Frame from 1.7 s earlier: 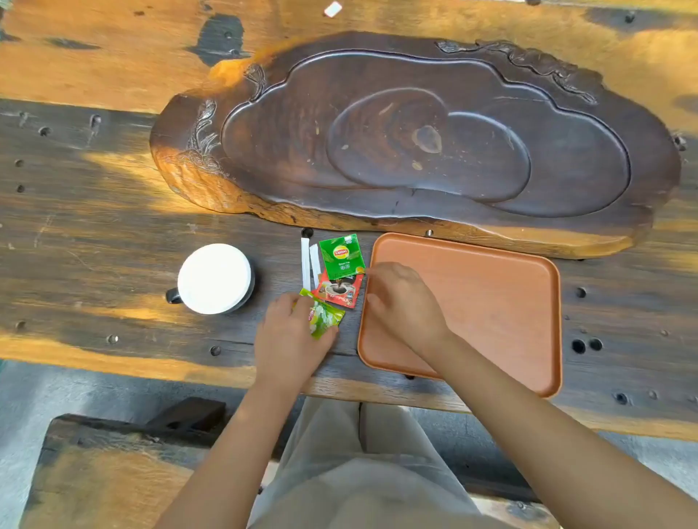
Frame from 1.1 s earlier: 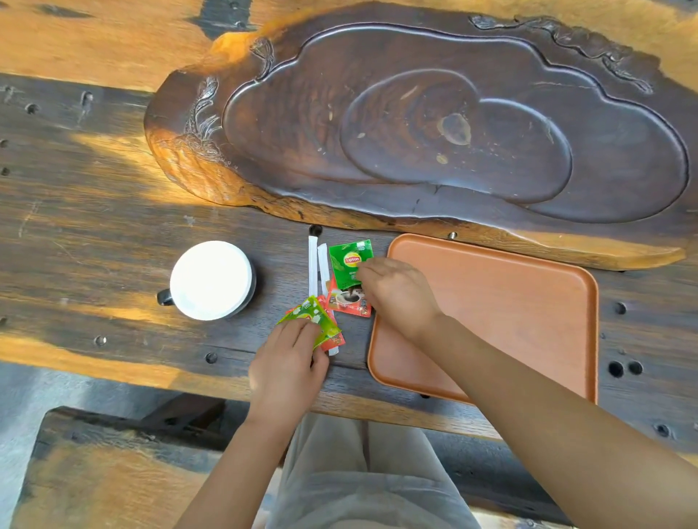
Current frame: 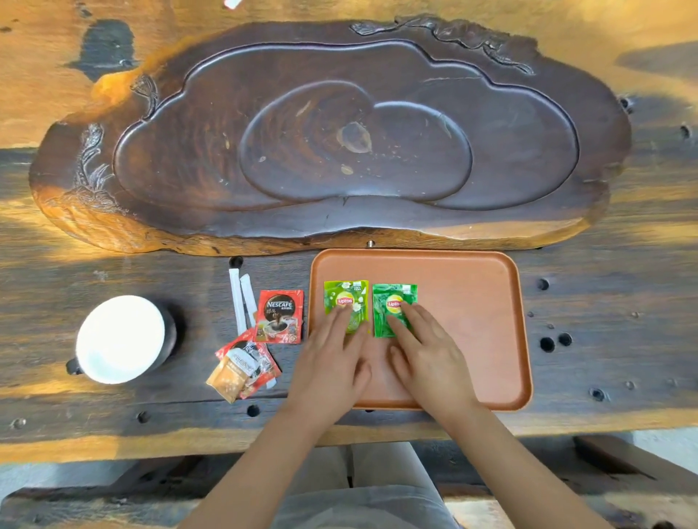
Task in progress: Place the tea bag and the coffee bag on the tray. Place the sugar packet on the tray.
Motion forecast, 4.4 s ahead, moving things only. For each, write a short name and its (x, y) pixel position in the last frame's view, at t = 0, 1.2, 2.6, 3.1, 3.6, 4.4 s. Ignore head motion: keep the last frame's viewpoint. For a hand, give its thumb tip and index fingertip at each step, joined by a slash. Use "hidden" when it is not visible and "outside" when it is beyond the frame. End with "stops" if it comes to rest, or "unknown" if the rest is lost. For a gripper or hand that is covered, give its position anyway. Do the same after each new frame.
light green Lipton tea bag: (346, 304) (345, 278) stops
dark green Lipton tea bag: (394, 309) (394, 278) stops
red Nescafe coffee bag: (251, 358) (251, 358) (348, 350) (350, 354) (351, 333) hidden
red Nescafe coffee bag: (280, 316) (280, 316) (387, 333) (396, 348) (397, 334) (398, 333)
brown sugar packet: (232, 374) (232, 374) (232, 374) (232, 374) (232, 374) (203, 360)
left hand: (364, 361)/(362, 326) (289, 372)/(274, 322) (345, 377)/(348, 345) (356, 399)/(355, 359) (356, 381)/(355, 342) (236, 384)/(219, 349)
right hand: (400, 343)/(393, 318) (360, 311)/(352, 289) (421, 345)/(410, 336) (404, 375)/(397, 348) (394, 368)/(391, 338) (321, 337)/(313, 314)

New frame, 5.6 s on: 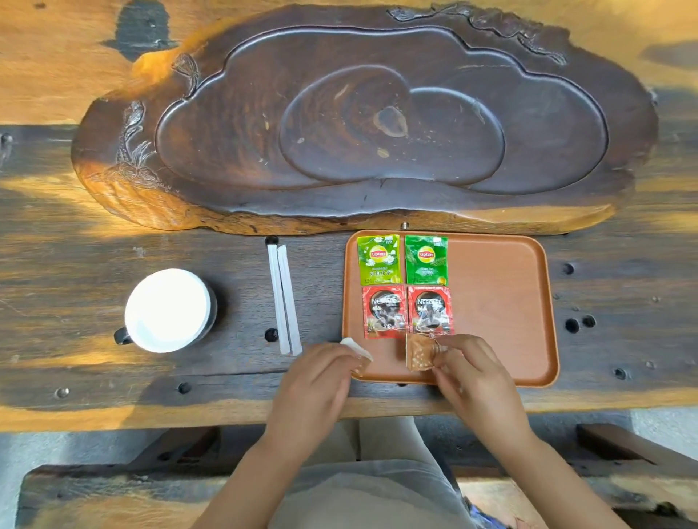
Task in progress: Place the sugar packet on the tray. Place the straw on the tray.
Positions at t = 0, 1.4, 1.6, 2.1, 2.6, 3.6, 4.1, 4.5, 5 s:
brown sugar packet: (356, 354) (389, 359) stops
brown sugar packet: (426, 351) (431, 361) (430, 361) (430, 361) (434, 366) stops
white paper-wrapped straw: (279, 299) (279, 299) (279, 299) (279, 299) (279, 299) (325, 297) (490, 302) (484, 306) (477, 306)
white paper-wrapped straw: (290, 300) (290, 300) (290, 300) (290, 300) (290, 300) (387, 289) (507, 308) (508, 313) (502, 314)
left hand: (346, 366)/(361, 359) (390, 398)/(394, 369) (392, 368)/(398, 326) (389, 362)/(388, 322) (275, 321)/(267, 320) (322, 312)/(325, 315) (483, 319)/(493, 323) (482, 327)/(481, 333) (478, 340)/(501, 286)
right hand: (439, 362)/(438, 360) (436, 393)/(424, 367) (435, 392)/(423, 367) (434, 388)/(423, 366) (300, 326)/(310, 314) (389, 332)/(393, 342) (513, 342)/(519, 352) (513, 339)/(526, 350) (505, 348)/(507, 299)

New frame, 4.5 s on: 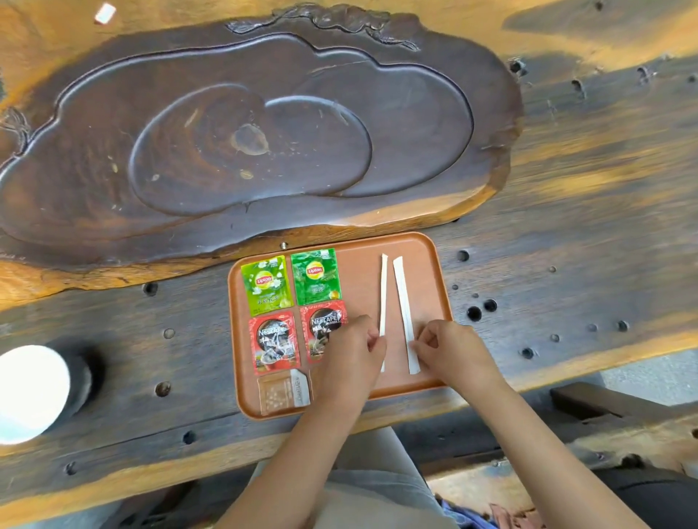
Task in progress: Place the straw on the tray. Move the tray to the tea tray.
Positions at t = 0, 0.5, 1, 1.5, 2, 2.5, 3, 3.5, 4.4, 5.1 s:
light green Lipton tea bag: (266, 285) (266, 285) (266, 285) (266, 285) (266, 285) (266, 285) (207, 270) (140, 147) (158, 95) (155, 93)
dark green Lipton tea bag: (315, 276) (315, 276) (315, 276) (315, 276) (315, 276) (315, 276) (264, 259) (201, 134) (209, 86) (206, 84)
red Nescafe coffee bag: (275, 341) (275, 341) (275, 341) (275, 341) (275, 341) (275, 341) (223, 337) (156, 214) (169, 150) (166, 147)
red Nescafe coffee bag: (324, 328) (324, 328) (324, 328) (324, 328) (324, 328) (324, 328) (281, 326) (215, 198) (219, 137) (217, 137)
brown sugar packet: (284, 390) (284, 390) (284, 390) (284, 390) (284, 390) (284, 390) (234, 400) (164, 269) (178, 193) (177, 192)
brown sugar packet: (339, 386) (339, 386) (339, 386) (339, 386) (339, 386) (339, 386) (296, 385) (227, 258) (228, 184) (226, 184)
white paper-wrapped straw: (383, 312) (379, 312) (379, 320) (379, 319) (379, 319) (379, 319) (346, 304) (286, 186) (276, 130) (273, 127)
white paper-wrapped straw: (406, 315) (405, 315) (411, 316) (411, 316) (411, 316) (411, 316) (385, 296) (325, 180) (307, 126) (305, 123)
orange-brown plastic tray: (342, 324) (342, 324) (342, 324) (342, 324) (342, 324) (347, 330) (303, 316) (235, 189) (236, 129) (232, 127)
left hand: (379, 336)/(378, 343) (380, 349)/(392, 289) (390, 353)/(390, 294) (379, 357)/(384, 309) (247, 361)/(247, 358) (230, 368)/(241, 342) (162, 378)/(171, 340) (87, 245)/(100, 203) (122, 174)/(131, 137) (120, 163)/(133, 156)
right hand: (416, 341)/(425, 351) (412, 351)/(406, 300) (420, 352)/(410, 300) (419, 341)/(415, 302) (439, 330)/(455, 295) (466, 324)/(446, 304) (436, 296)/(422, 273) (377, 174)/(364, 155) (357, 120)/(342, 109) (355, 124)/(350, 111)

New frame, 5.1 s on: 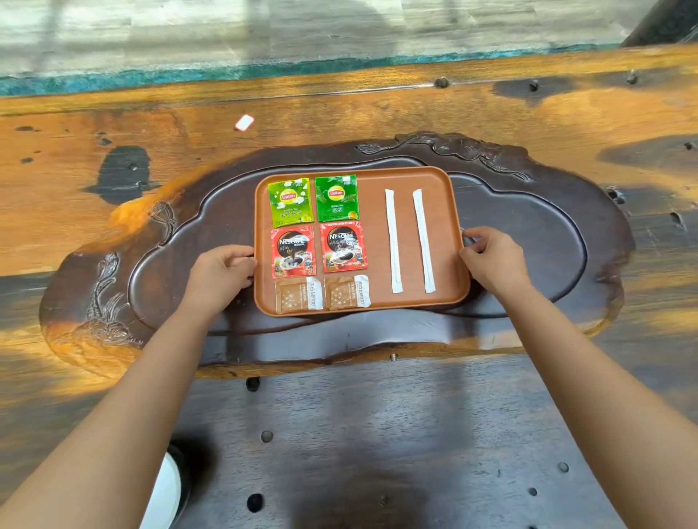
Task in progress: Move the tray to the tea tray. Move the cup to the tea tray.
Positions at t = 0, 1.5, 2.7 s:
black cup with white interior: (164, 490) (142, 490) (196, 250)
left hand: (251, 261)/(260, 254) outside/(107, 527) (146, 262)/(152, 261)
right hand: (473, 247)/(464, 231) (334, 445)/(334, 397) (336, 442)/(333, 392)

